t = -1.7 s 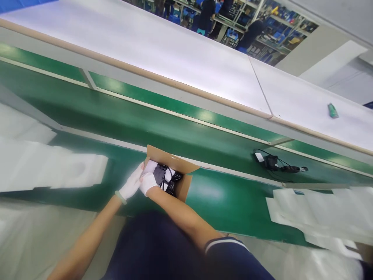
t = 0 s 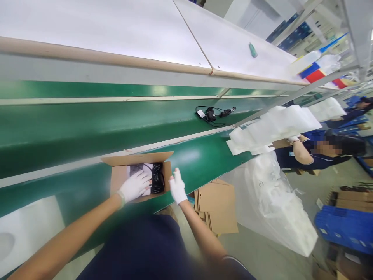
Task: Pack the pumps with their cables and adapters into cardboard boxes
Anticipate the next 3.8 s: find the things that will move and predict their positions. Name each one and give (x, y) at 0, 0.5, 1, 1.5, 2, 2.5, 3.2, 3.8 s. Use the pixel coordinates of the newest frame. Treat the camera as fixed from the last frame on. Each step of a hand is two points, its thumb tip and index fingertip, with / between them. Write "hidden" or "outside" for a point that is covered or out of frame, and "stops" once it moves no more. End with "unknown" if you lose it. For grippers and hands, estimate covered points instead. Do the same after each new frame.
black pump with cable and adapter: (150, 177) (143, 176) hidden hidden hidden hidden hidden hidden
right hand: (168, 180)/(172, 169) (172, 160)/(174, 149) (161, 192)/(165, 179) (162, 192)/(163, 180) (163, 191)/(161, 187) (159, 194)/(157, 191) (141, 200)/(139, 202) (142, 195)/(140, 193)

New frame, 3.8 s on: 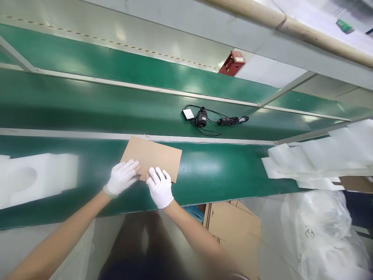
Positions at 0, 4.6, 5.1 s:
brown cardboard box: (152, 160) outside outside
brown cardboard box: hidden (217, 223) (180, 190)
left hand: (137, 174)/(141, 168) (169, 271)/(127, 176) (147, 188)/(110, 146)
right hand: (149, 180)/(146, 178) (273, 222)/(291, 189) (230, 175)/(222, 153)

